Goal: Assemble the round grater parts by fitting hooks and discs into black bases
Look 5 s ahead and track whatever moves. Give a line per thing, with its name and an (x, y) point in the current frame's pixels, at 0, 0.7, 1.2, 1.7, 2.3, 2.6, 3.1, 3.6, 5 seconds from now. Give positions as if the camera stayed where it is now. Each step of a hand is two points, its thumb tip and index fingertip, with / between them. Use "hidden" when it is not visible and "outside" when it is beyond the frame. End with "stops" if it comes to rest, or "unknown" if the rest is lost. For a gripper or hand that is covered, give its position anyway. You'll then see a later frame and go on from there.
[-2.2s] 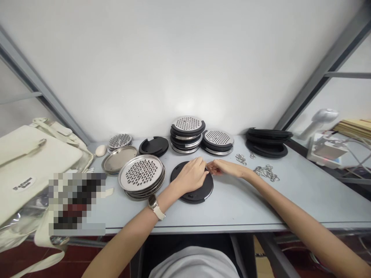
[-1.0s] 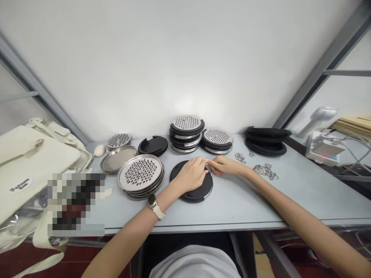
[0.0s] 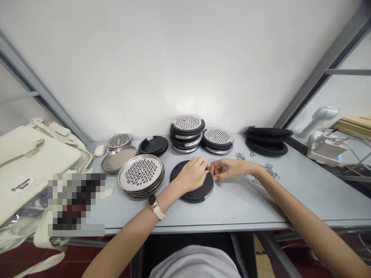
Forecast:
small metal hook: (217, 180) (211, 166) (209, 162) (208, 163) (209, 166) (210, 168) (206, 167) (207, 168) (209, 170)
left hand: (207, 171)/(208, 171) (212, 172)/(210, 170) (210, 168)/(208, 172) (207, 166)/(207, 171) (201, 166)/(205, 168) (203, 172)/(201, 169) (205, 173)/(204, 169) stops
right hand: (216, 179)/(215, 178) (214, 169)/(217, 167) (212, 161)/(212, 161) (210, 158)/(210, 161) (208, 162)/(213, 166) (207, 165)/(213, 171) (205, 165)/(213, 169) (205, 166)/(215, 171) (212, 171)/(218, 174)

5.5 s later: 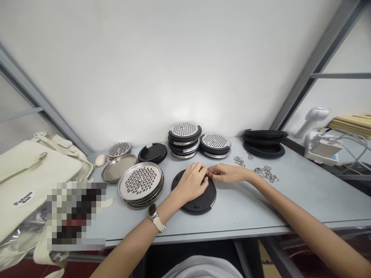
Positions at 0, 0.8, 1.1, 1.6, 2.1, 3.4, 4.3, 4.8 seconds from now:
right hand: (212, 177)/(217, 180) (211, 179)/(220, 187) (210, 179)/(221, 187) (211, 179)/(221, 186) (211, 179)/(221, 186) (210, 178)/(220, 186) (211, 178)/(219, 186) (213, 178)/(213, 181)

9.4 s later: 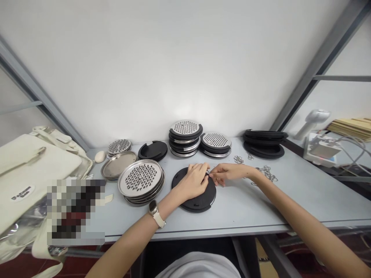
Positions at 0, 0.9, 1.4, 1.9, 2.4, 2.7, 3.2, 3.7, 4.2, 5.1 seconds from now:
right hand: (211, 177)/(218, 187) (212, 177)/(218, 186) (214, 179)/(218, 184) (216, 178)/(221, 182) (217, 177)/(222, 180) (216, 176)/(222, 179) (218, 179)/(222, 184) stops

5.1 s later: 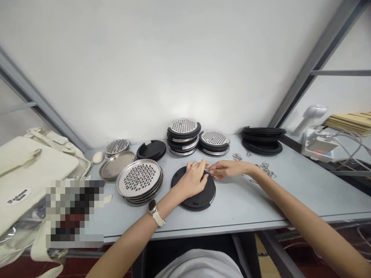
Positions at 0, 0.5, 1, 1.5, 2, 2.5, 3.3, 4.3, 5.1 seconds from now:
right hand: (211, 174)/(220, 180) (211, 175)/(220, 180) (212, 175)/(219, 180) (211, 174)/(219, 180) (211, 175)/(218, 180) (209, 173)/(218, 179) (209, 173)/(219, 179) (208, 174)/(219, 180) (210, 177)/(208, 174)

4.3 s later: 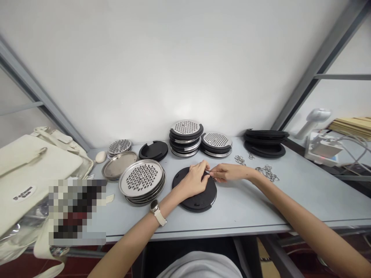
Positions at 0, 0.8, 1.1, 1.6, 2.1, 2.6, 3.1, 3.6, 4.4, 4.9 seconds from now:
black round base with metal disc: (194, 189) (192, 187) (192, 187) (192, 188) (197, 192) (196, 191) (196, 191) (196, 192) (195, 193) (187, 204)
small metal hook: (209, 172) (208, 168) (205, 169) (208, 171) (211, 174) (212, 175) (210, 173) (210, 173) (214, 181) hidden
left hand: (207, 176)/(211, 171) (204, 171)/(210, 167) (202, 169)/(206, 165) (203, 174)/(200, 172) (210, 181)/(207, 179) (209, 180)/(205, 178) (209, 180)/(206, 177) (209, 179)/(205, 177) (209, 181)/(206, 179) (194, 200)/(198, 195)
right hand: (210, 176)/(221, 182) (212, 178)/(210, 175) (211, 174)/(216, 177) (213, 172)/(217, 179) (214, 176)/(219, 182) (216, 176)/(220, 182) (214, 176)/(219, 178) (215, 177)/(219, 177) (212, 178)/(217, 182) (206, 184)/(213, 198)

